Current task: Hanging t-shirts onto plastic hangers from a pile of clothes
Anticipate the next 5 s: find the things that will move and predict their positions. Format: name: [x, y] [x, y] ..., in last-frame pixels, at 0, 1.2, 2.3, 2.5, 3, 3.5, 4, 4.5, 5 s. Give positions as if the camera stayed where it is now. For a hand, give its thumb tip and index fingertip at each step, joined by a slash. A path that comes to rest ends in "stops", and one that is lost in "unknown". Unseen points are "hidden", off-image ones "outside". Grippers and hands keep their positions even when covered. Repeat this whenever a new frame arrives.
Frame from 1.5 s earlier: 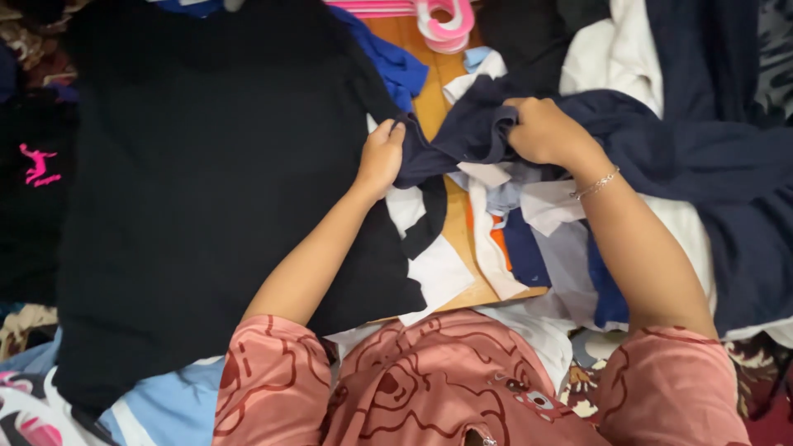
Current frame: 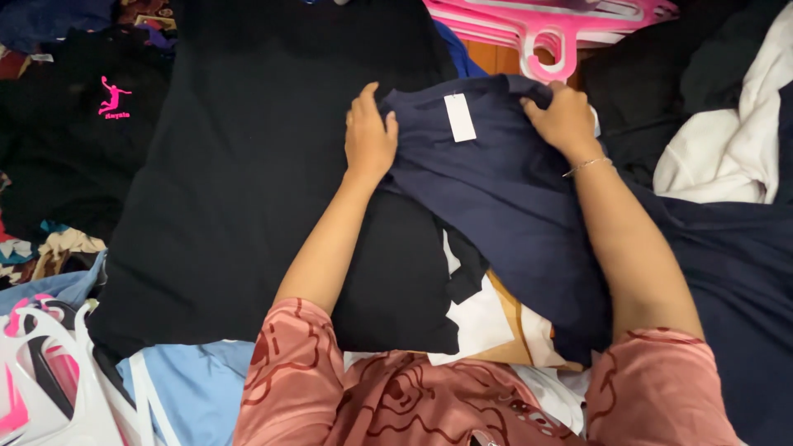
navy blue t-shirt: [520, 198] [552, 192] [483, 162] [483, 156] [492, 191] [466, 204] [472, 215] stops
left hand: [391, 117]/[373, 85] [481, 209]/[497, 209] [249, 85]/[267, 56] [272, 80]/[254, 55] [278, 136]/[273, 124] [346, 186]/[323, 201] [443, 92]/[438, 95] [511, 82]/[514, 73] [508, 77]/[508, 69]
right hand: [527, 102]/[547, 98] [614, 171]/[627, 154] [696, 65]/[689, 57] [733, 52]/[718, 40] [703, 101]/[689, 116] [553, 235]/[577, 229] [549, 93]/[552, 85] [567, 92]/[562, 49] [555, 86]/[547, 81]

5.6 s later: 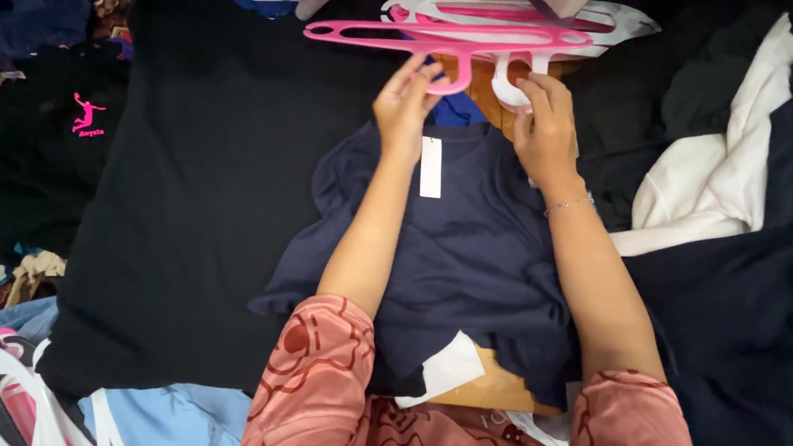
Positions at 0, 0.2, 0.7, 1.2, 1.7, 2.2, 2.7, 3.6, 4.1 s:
pink plastic hanger: [449, 41] [447, 76] [451, 106] [457, 97] [469, 76] [470, 73] [483, 56] [515, 82] [545, 102]
left hand: [423, 74]/[420, 56] [392, 59]/[409, 49] [379, 47]/[400, 40] [403, 47]/[399, 14] [399, 163]/[381, 167] [447, 156]/[450, 176] [404, 116]/[416, 107] [361, 147]/[354, 121] [367, 141]/[368, 125]
right hand: [523, 110]/[520, 82] [520, 108]/[527, 68] [486, 125]/[491, 78] [500, 117]/[496, 74] [503, 135]/[522, 56] [502, 130]/[525, 55] [520, 121]/[550, 49] [565, 147]/[577, 85] [595, 165]/[601, 113]

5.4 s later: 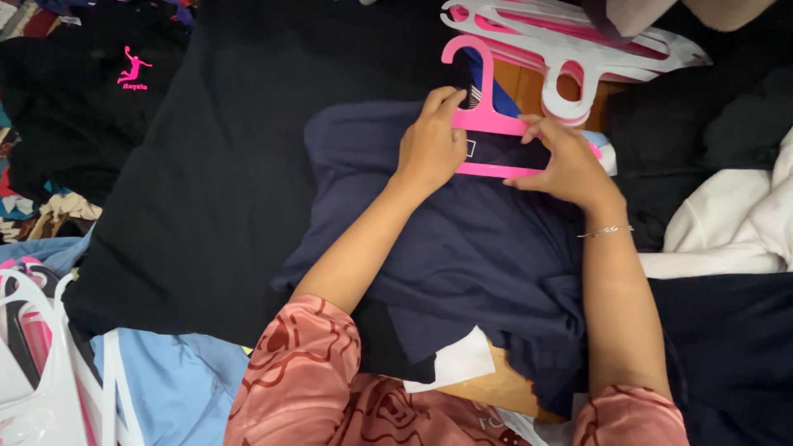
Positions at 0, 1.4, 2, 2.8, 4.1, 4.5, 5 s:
navy blue t-shirt: [465, 242] [459, 238] [456, 238] [423, 203] [448, 236] [441, 238] [436, 229]
pink plastic hanger: [486, 126] [459, 134] [460, 134] [495, 100] [471, 125] [468, 126] [462, 102]
left hand: [455, 132]/[463, 93] [433, 87]/[432, 80] [452, 93]/[456, 86] [329, 129]/[337, 122] [431, 97]/[434, 85] [461, 96]/[463, 87] [417, 115]/[395, 79]
right hand: [513, 185]/[526, 143] [483, 195]/[494, 153] [475, 191]/[481, 126] [499, 163]/[538, 145] [488, 185]/[499, 122] [468, 183]/[486, 118] [476, 163]/[496, 141]

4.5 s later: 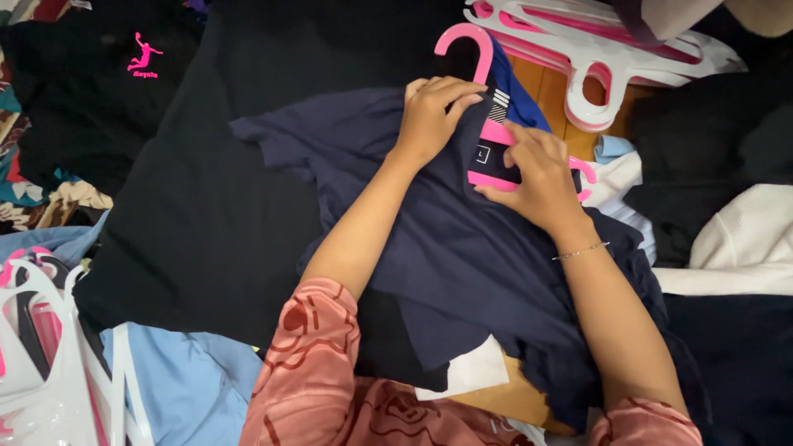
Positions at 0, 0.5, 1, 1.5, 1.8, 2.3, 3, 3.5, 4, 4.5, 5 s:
navy blue t-shirt: [452, 242] [447, 232] [453, 229] [463, 231] [465, 233] [465, 234] [464, 235] [476, 237] [486, 242] stops
pink plastic hanger: [486, 130] [480, 106] [460, 88] [465, 99] [466, 107] [471, 130] [468, 127] [480, 130] [484, 130] [489, 132] [499, 142]
left hand: [479, 100]/[483, 91] [434, 117]/[413, 79] [418, 102]/[392, 74] [414, 116]/[395, 82] [414, 120]/[397, 87] [422, 138]/[415, 104] [413, 105]/[404, 103] [427, 111]/[412, 105] [431, 112]/[418, 110] [437, 114]/[424, 111] [444, 114]/[437, 117]
right hand: [483, 188]/[505, 123] [492, 167]/[513, 146] [538, 169]/[528, 154] [564, 175]/[565, 162] [588, 177]/[589, 164] [588, 157]/[595, 149] [567, 191]/[575, 185] [580, 126]/[587, 124] [603, 161]/[624, 167] [698, 170]/[717, 150] [538, 155]/[541, 137]

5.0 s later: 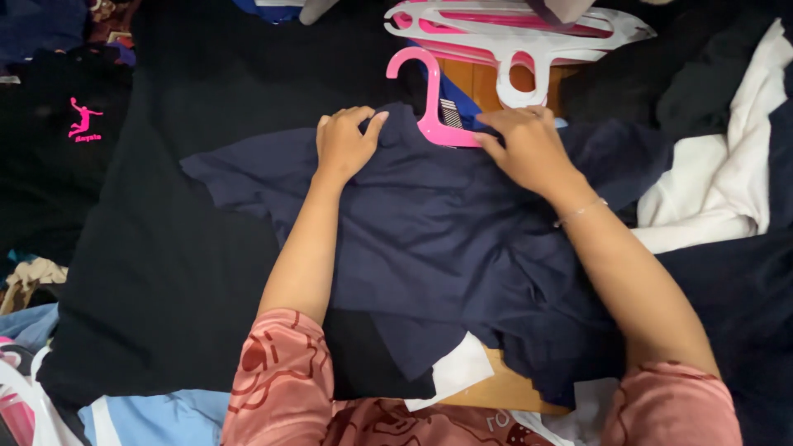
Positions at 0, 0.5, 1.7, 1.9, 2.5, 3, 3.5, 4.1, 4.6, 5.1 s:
navy blue t-shirt: [452, 235] [446, 228] [451, 217] [449, 209] [360, 186] [330, 147] [315, 139] [281, 141] [284, 143] [269, 163]
pink plastic hanger: [441, 134] [455, 116] [455, 95] [457, 84] [347, 46] [279, 6] outside outside outside hidden
left hand: [382, 117]/[377, 122] [363, 103]/[357, 109] [365, 113]/[347, 86] [324, 110]/[295, 108] [149, 150]/[176, 148] [173, 145]/[202, 135] [156, 151]/[162, 144] [109, 206]/[73, 144] [96, 185]/[83, 187] [79, 201]/[60, 209]
right hand: [480, 139]/[479, 122] [486, 132]/[487, 111] [524, 153]/[527, 90] [522, 145]/[529, 86] [425, 106]/[422, 44] [354, 61]/[348, 6] [341, 33]/outside [344, 28]/outside [333, 50]/[333, 24] [334, 178]/[349, 177]

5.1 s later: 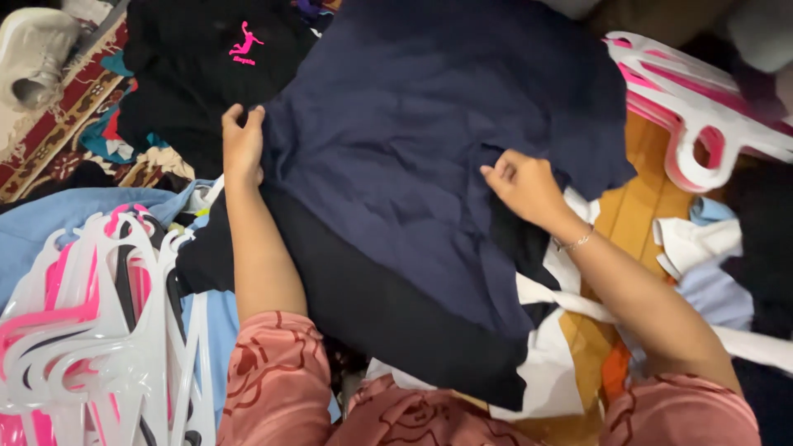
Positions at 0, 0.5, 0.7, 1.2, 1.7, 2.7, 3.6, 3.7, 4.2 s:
navy blue t-shirt: [421, 136] [420, 129] [425, 127] [423, 135] [403, 164] [416, 159] [435, 167] stops
left hand: [257, 107]/[237, 108] [265, 158]/[265, 159] [260, 141]/[266, 144] [303, 187]/[302, 185] [237, 203]/[239, 194] [469, 179]/[470, 168] [476, 113]/[473, 88] [445, 95]/[434, 67] [443, 92]/[422, 66]
right hand: [486, 176]/[501, 181] [486, 265]/[493, 270] [514, 244]/[505, 248] [521, 285]/[525, 285] [515, 353]/[499, 339] [578, 192]/[589, 167] [561, 115]/[567, 100] [540, 106]/[546, 82] [520, 44]/[538, 6]

